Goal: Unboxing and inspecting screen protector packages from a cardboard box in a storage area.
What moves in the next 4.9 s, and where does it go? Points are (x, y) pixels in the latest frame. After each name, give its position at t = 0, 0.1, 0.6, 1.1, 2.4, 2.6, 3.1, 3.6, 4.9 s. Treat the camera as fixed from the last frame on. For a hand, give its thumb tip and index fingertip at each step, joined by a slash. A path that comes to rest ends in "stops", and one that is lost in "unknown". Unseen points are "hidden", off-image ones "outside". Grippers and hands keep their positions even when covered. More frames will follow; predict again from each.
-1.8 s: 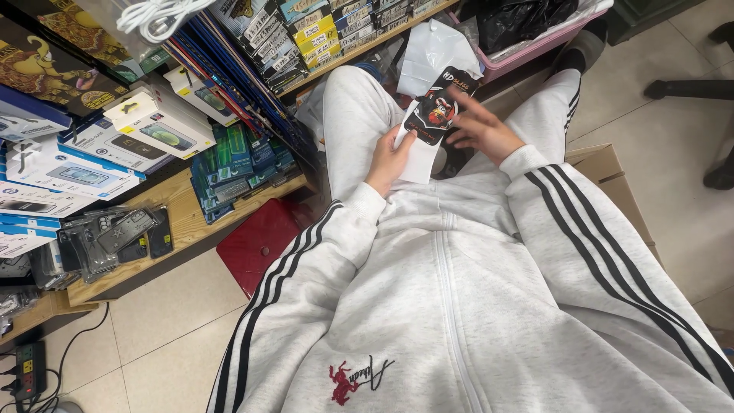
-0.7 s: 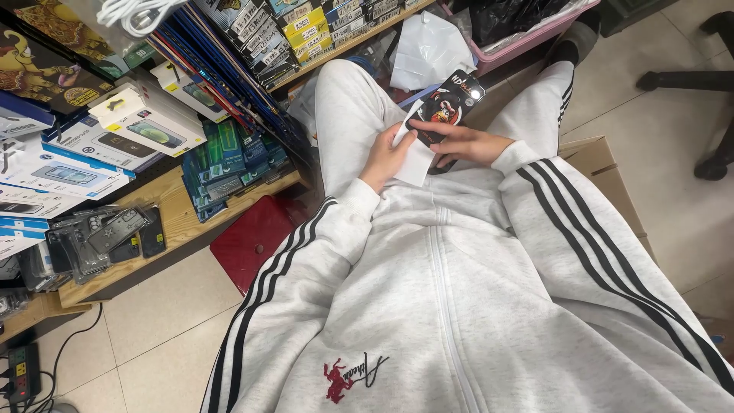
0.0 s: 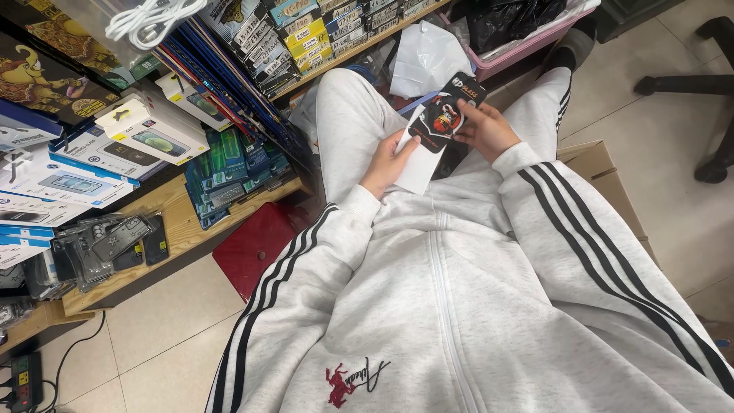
black printed HD glass screen protector: (446, 112) (447, 113) (455, 109) (479, 89) (465, 91) (466, 92) (473, 90) (460, 97) hidden
left hand: (423, 136)/(424, 144) (428, 140)/(428, 148) (418, 134)/(415, 140) (424, 145)/(423, 151) (418, 137)/(420, 142) (419, 137)/(422, 141) (422, 138)/(428, 145) (421, 138)/(427, 145) (410, 137)/(411, 136)
right hand: (457, 100)/(454, 101) (452, 104)/(447, 107) (462, 98)/(459, 103) (483, 88)/(486, 97) (469, 94)/(465, 95) (468, 95)/(464, 94) (475, 96)/(473, 90) (460, 103)/(457, 102) (543, 106)/(535, 91)

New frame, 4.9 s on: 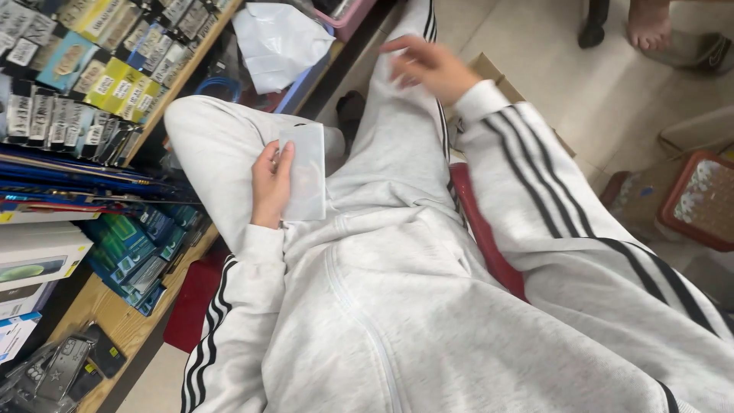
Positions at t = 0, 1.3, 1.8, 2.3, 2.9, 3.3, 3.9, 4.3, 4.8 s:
single white protector sleeve: (302, 172) (306, 178) (308, 180) (319, 175) hidden hidden hidden hidden hidden
thick stack of white-sleeved screen protectors: hidden (501, 158) (487, 169) (509, 136) (369, 179) (344, 203) (315, 205) (339, 213) (335, 210)
left hand: (286, 145)/(290, 142) (288, 150)/(292, 150) (292, 153)/(296, 153) (308, 165)/(318, 157) (305, 159)/(356, 165) (319, 187)/(372, 175) (296, 175)/(302, 125) (317, 178)/(349, 153) (309, 162)/(341, 148)
right hand: (393, 61)/(381, 48) (508, 163)/(541, 141) (498, 170)/(505, 158) (520, 136)/(535, 124) (395, 156)/(377, 132) (334, 166)/(308, 112) (425, 78)/(417, 65) (478, 161)/(491, 162) (458, 172)/(461, 166)

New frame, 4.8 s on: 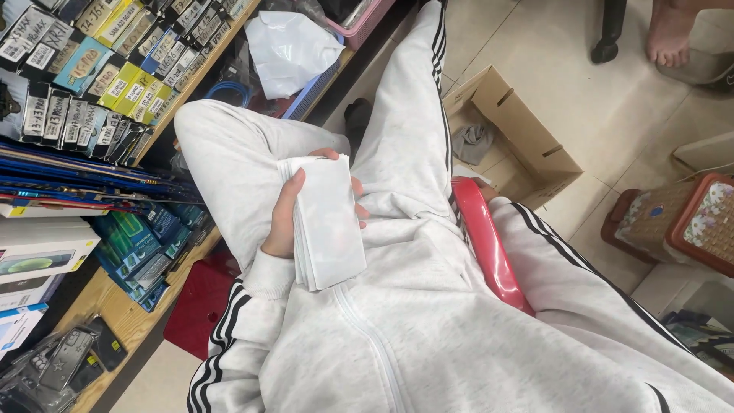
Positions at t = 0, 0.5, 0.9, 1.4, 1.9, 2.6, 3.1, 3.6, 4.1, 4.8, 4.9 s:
thick stack of white-sleeved screen protectors: (326, 221) (322, 216) (315, 213) (304, 191) (288, 182) (249, 181) (240, 177) (234, 179) (233, 175) (229, 178) (227, 180)
black HD glass box: hidden (482, 175) (501, 102) (418, 100) (386, 99) (329, 162) (308, 166) (306, 174) (300, 167) (299, 175) (299, 176)
left hand: (300, 172)/(335, 159) (302, 163)/(334, 157) (298, 160)/(327, 161) (263, 150)/(291, 147) (233, 154)/(258, 144) (185, 174)/(204, 155) (174, 179)/(199, 163) (173, 174)/(193, 159) (176, 171)/(188, 158) (187, 161)/(180, 150) (188, 161)/(181, 150)
right hand: (461, 183)/(465, 178) (476, 185)/(484, 162) (507, 96)/(509, 82) (436, 136)/(413, 90) (414, 123)/(374, 87) (318, 197)/(308, 148) (303, 199)/(291, 147) (302, 206)/(286, 156) (294, 201)/(288, 148) (294, 209)/(284, 155) (296, 210)/(284, 157)

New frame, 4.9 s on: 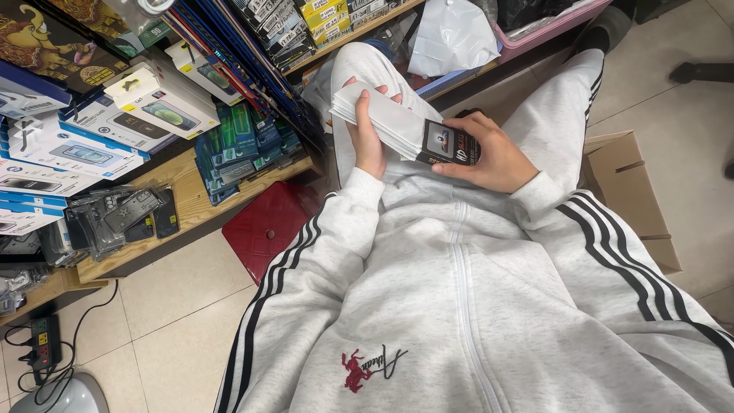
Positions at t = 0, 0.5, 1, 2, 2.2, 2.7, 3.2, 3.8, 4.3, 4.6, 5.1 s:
thick stack of white-sleeved screen protectors: (380, 120) (379, 120) (380, 116) (380, 114) (406, 105) (438, 93) hidden hidden hidden hidden hidden
black HD glass box: (452, 145) (451, 147) (452, 147) (448, 142) (454, 132) (469, 114) (473, 116) (473, 123) (473, 123) (472, 119) (475, 114)
left hand: (366, 89)/(354, 79) (363, 90)/(348, 83) (370, 84)/(346, 71) (359, 92)/(345, 69) (408, 97)/(399, 72) (451, 117)/(458, 87) (430, 101)/(430, 81) (450, 120)/(464, 92) (458, 122)/(468, 91) (471, 136)/(466, 89) (465, 131)/(463, 117)
right hand: (435, 172)/(444, 123) (434, 168)/(442, 127) (437, 171)/(442, 128) (432, 170)/(440, 115) (436, 156)/(453, 101) (443, 141)/(484, 80) (442, 141)/(488, 71) (443, 149)/(473, 76) (443, 145)/(473, 82) (449, 137)/(476, 83) (453, 134)/(473, 93)

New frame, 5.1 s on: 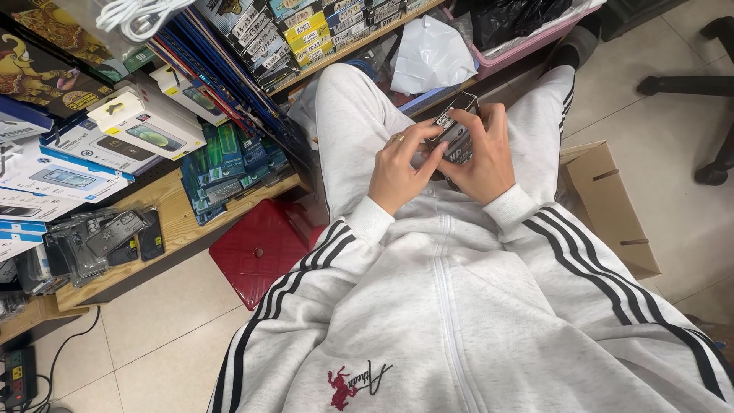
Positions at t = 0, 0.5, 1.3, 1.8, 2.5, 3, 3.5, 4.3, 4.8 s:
black HD glass box: (453, 131) (458, 131) (656, 144) (566, 242) (555, 253) (556, 249) hidden hidden hidden
silver and green screen protector box: hidden hidden hidden hidden hidden hidden hidden (228, 17) (313, 68)
left hand: (444, 146)/(441, 134) (446, 142)/(442, 120) (417, 130)/(414, 115) (415, 135)/(413, 116) (418, 137)/(415, 117) (413, 133)/(412, 111) (381, 123)/(377, 110) (228, 42)/(241, 45) (303, 109)/(309, 101)
right hand: (433, 149)/(450, 111) (420, 159)/(475, 83) (685, 133)/(703, 124) (580, 237)/(597, 232) (570, 256)/(582, 269) (538, 259)/(562, 258) (514, 209)/(531, 204) (554, 213)/(564, 212) (591, 114)/(590, 115)

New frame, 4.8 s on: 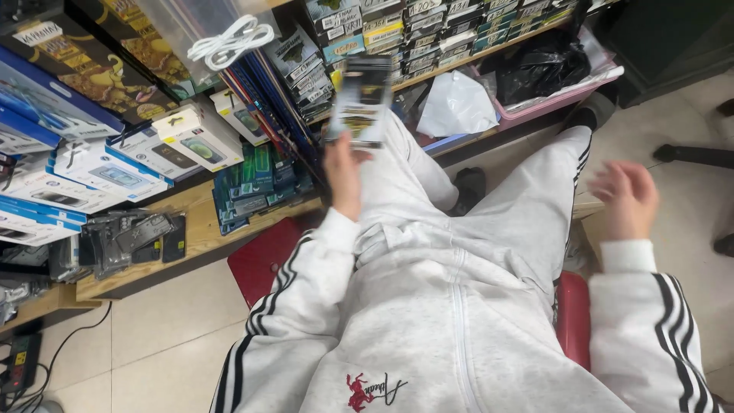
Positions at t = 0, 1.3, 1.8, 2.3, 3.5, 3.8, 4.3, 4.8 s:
silver and green screen protector box: (360, 101) (476, 157) (480, 159) (489, 151) (510, 131) (578, 128) (620, 232) (552, 295)
thin stack of white-sleeved screen protectors: hidden hidden hidden hidden (436, 156) (459, 157) (443, 163) (427, 179)
left hand: (346, 134)/(351, 128) (455, 177)/(453, 180) (459, 170)/(456, 179) (448, 185)/(433, 171) (444, 156)/(445, 158) (444, 158)/(441, 161) (422, 152)/(420, 155) (425, 156)/(423, 153)
right hand: (609, 166)/(607, 168) (491, 149)/(481, 159) (495, 148)/(484, 158) (507, 146)/(499, 153) (524, 137)/(517, 136) (604, 125)/(586, 132) (618, 231)/(621, 227) (552, 283)/(549, 289)

